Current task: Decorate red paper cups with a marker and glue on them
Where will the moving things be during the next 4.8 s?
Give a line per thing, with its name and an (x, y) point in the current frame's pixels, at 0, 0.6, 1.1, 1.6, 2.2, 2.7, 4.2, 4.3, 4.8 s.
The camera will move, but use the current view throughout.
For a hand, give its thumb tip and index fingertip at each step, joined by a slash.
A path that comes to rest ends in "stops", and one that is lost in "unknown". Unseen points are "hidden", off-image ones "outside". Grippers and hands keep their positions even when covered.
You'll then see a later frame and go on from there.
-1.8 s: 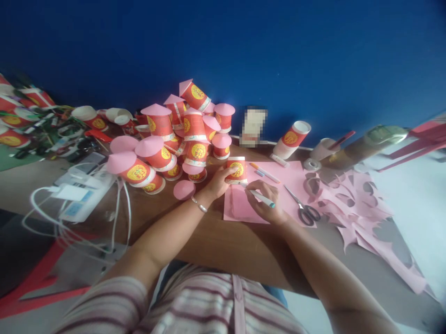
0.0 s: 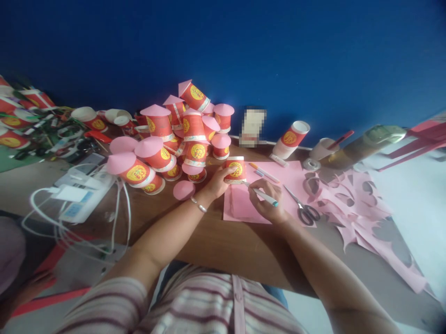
right hand: (252, 188)/(250, 190) (249, 192)/(246, 193) (248, 192)/(245, 193) (247, 192)/(245, 193) (251, 189)/(249, 188) (252, 187)/(246, 180) (247, 194)/(246, 192) (247, 194)/(245, 192) (250, 192)/(249, 190)

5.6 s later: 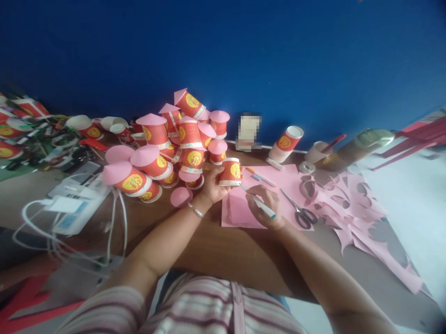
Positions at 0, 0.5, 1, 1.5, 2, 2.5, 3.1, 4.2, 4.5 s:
red paper cup with yellow emblem: (231, 172) (231, 173) (234, 175) (236, 177) (238, 181) (236, 175) (236, 175) (242, 178) (242, 174)
white marker with teal end: (263, 207) (262, 207) (262, 204) (257, 198) (258, 189) (258, 189) (258, 189) (263, 190) (262, 190)
left hand: (224, 167)/(234, 164) (227, 169)/(234, 166) (232, 172)/(237, 169) (242, 179)/(242, 172) (239, 180)/(242, 168) (237, 174)/(238, 173) (235, 173)/(235, 171) (244, 186)/(248, 172) (241, 182)/(245, 171)
right hand: (248, 196)/(247, 195) (248, 196)/(246, 194) (248, 194)/(247, 191) (247, 192)/(246, 183) (250, 187)/(251, 178) (250, 186)/(251, 178) (246, 189)/(251, 179) (257, 186)/(256, 180) (256, 185)/(255, 180)

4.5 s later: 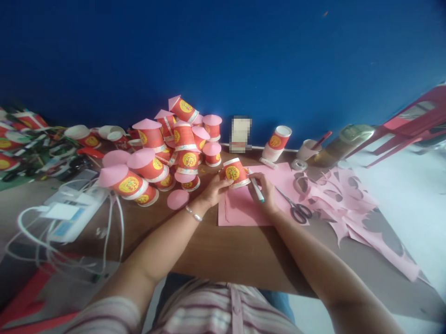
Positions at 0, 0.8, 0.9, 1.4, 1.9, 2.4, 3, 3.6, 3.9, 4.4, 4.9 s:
white marker with teal end: (256, 188) (253, 188) (253, 188) (252, 191) (250, 193) (253, 194) (261, 191) (267, 174) (266, 179) (259, 191) (257, 192)
right hand: (251, 184)/(249, 179) (246, 182)/(247, 178) (245, 182)/(248, 177) (246, 185)/(244, 180) (245, 186)/(243, 181) (244, 187)/(243, 183) (247, 183)/(247, 183) (250, 170)/(253, 172) (247, 176)/(250, 176) (243, 183)/(245, 184) (244, 182)/(244, 185)

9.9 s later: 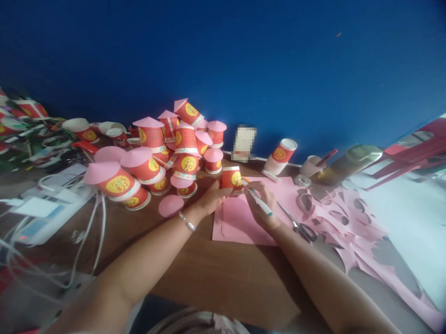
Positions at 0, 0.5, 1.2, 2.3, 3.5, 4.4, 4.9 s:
white marker with teal end: (259, 201) (258, 201) (256, 200) (256, 201) (256, 207) (255, 209) (250, 211)
right hand: (245, 191)/(245, 189) (245, 191)/(243, 188) (244, 190)/(243, 187) (243, 192)/(242, 188) (242, 196)/(241, 196) (240, 198)/(238, 195) (238, 202)/(236, 193)

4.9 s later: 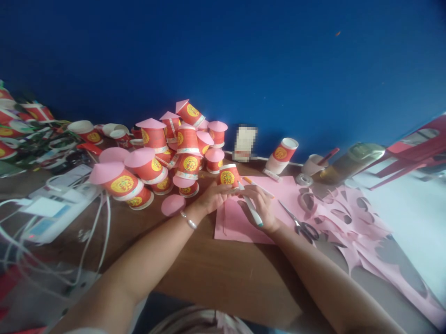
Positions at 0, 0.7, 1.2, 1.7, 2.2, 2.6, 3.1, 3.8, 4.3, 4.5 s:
red paper cup with yellow emblem: (229, 176) (228, 178) (233, 190) (240, 212) stops
white marker with teal end: (252, 210) (261, 188) (256, 187) (258, 184) (258, 185) (258, 187) (270, 186) (264, 184) (254, 180) (251, 179)
left hand: (234, 185)/(234, 179) (238, 187)/(230, 174) (244, 197)/(241, 185) unknown
right hand: (240, 201)/(238, 192) (257, 184)/(253, 180) (253, 191)/(248, 181) (255, 187)/(250, 180) (242, 186)/(248, 182) (245, 185)/(246, 181) (257, 180)/(256, 185) (252, 181)/(253, 187) (262, 176)/(262, 179) (258, 176)/(260, 184)

